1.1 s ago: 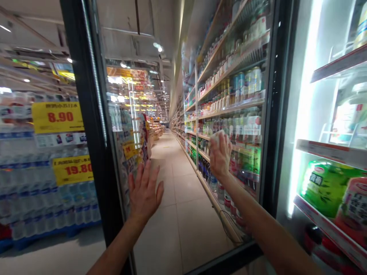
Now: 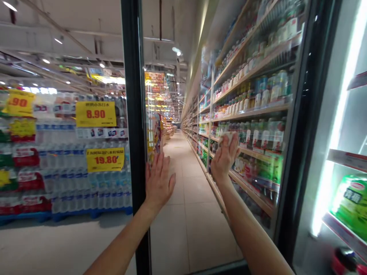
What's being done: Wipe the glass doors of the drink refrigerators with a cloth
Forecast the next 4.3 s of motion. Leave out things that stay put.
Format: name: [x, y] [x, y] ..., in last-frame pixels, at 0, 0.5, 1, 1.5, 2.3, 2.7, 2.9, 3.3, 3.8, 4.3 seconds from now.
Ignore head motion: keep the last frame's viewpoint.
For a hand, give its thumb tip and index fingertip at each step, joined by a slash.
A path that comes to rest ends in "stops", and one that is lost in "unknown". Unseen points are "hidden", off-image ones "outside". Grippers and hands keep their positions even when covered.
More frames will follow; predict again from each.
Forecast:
white cloth: [229, 141] [231, 136] [224, 138] [239, 143] [233, 131] [250, 124] [207, 132] [180, 133] [161, 125] [173, 129]
right hand: [215, 153]/[220, 139] [221, 149]/[224, 134] [220, 148]/[217, 134] [236, 152]/[233, 140] [228, 143]/[226, 130] [242, 131]/[245, 117] [207, 139]/[199, 128] [180, 143]/[168, 135] [161, 137]/[148, 127] [171, 144]/[160, 133]

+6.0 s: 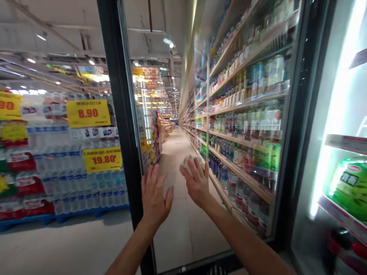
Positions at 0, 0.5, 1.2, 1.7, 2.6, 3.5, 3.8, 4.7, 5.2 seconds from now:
white cloth: [190, 164] [220, 165] [222, 172] [229, 174] [240, 175] [247, 184] [232, 185] [258, 162] [260, 154]
left hand: [168, 187]/[166, 173] [178, 178]/[177, 166] [181, 179]/[179, 165] [183, 188]/[182, 174] [181, 189]/[182, 176] [181, 190]/[182, 176] [180, 193]/[182, 178] [181, 196]/[183, 183] [183, 196]/[183, 182]
right hand: [189, 177]/[181, 170] [217, 173]/[211, 164] [222, 181]/[216, 172] [225, 184]/[222, 173] [229, 184]/[232, 173] [237, 192]/[240, 181] [227, 195]/[228, 184] [248, 170]/[256, 159] [247, 161]/[256, 150]

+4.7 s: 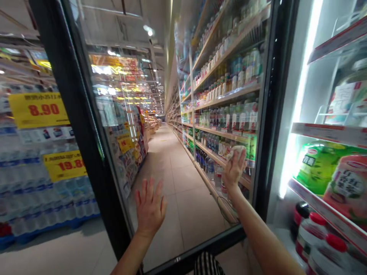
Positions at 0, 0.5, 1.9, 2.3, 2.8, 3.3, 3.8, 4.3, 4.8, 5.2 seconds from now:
white cloth: [237, 154] [238, 146] [186, 153] [188, 136] [160, 108] [172, 117] [193, 157] [191, 142] [175, 114] [165, 115]
left hand: [162, 196]/[161, 182] [164, 196]/[162, 181] [190, 170]/[189, 152] [185, 144]/[195, 134] [165, 130]/[173, 114] [173, 138]/[182, 124] [189, 162]/[201, 155] [187, 152]/[200, 144] [179, 136]/[188, 122] [167, 136]/[176, 123]
right hand: [228, 162]/[235, 151] [227, 154]/[234, 142] [193, 175]/[196, 157] [212, 155]/[215, 142] stops

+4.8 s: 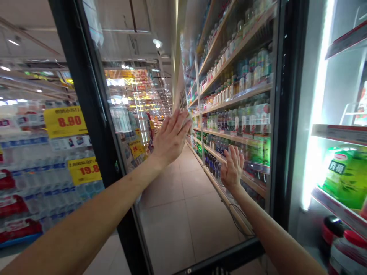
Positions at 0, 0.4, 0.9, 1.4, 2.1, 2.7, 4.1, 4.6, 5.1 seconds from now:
white cloth: [182, 122] [173, 123] [160, 130] [181, 150] [199, 136] [202, 126] [189, 144] [241, 138] [230, 141]
left hand: [187, 143]/[196, 130] [175, 144]/[184, 131] [162, 147]/[170, 133] [173, 155]/[187, 146] [197, 148]/[209, 137] [198, 141]/[210, 132] [180, 165]/[179, 144] [178, 164]/[176, 146] [181, 172]/[180, 155]
right hand: [223, 164]/[225, 151] [224, 164]/[225, 151] [224, 164]/[225, 151] [223, 164]/[225, 151] [224, 164]/[225, 151] [224, 164]/[228, 151] [180, 153]/[181, 139] [231, 144]/[238, 130] [225, 148]/[226, 134]

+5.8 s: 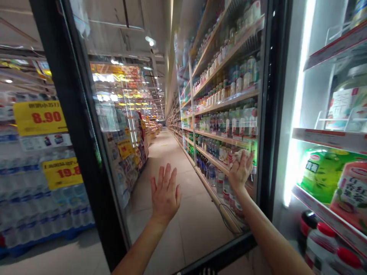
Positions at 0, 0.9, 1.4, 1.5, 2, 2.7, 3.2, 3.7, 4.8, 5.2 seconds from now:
white cloth: [242, 158] [233, 172] [208, 182] [208, 184] [217, 183] [223, 192] [198, 208] [185, 206] [215, 165] [234, 152]
left hand: [178, 185]/[176, 168] [179, 195]/[178, 179] [178, 202]/[178, 187] [178, 203]/[179, 187] [177, 205]/[178, 189] [176, 210]/[178, 194] [166, 233]/[172, 214] [156, 234]/[158, 213] [159, 213]/[160, 194] [164, 193]/[159, 175]
right hand: [234, 164]/[241, 152] [227, 180]/[231, 167] [210, 189]/[206, 177] [208, 192]/[201, 183] [214, 190]/[211, 179] [217, 200]/[218, 188] [201, 214]/[199, 201] [188, 207]/[178, 199] [210, 175]/[210, 162] [229, 159]/[231, 148]

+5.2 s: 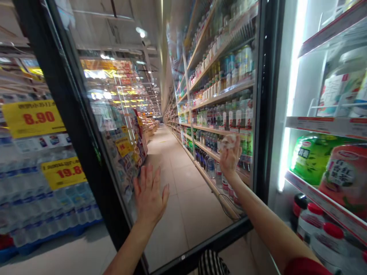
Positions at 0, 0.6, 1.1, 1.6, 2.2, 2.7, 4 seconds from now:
white cloth: [231, 143] [221, 140] [219, 143] [230, 113] [160, 138] [197, 113] [193, 111]
left hand: [165, 184]/[159, 167] [166, 184]/[159, 167] [166, 184]/[160, 167] [165, 186]/[160, 169] [143, 159]/[131, 139] [141, 159]/[132, 139] [140, 131]/[124, 109]
right hand: [226, 150]/[228, 139] [221, 146]/[216, 137] [216, 150]/[212, 139] [220, 122]/[223, 109] [170, 142]/[154, 134] [202, 121]/[193, 110] [198, 124]/[189, 111]

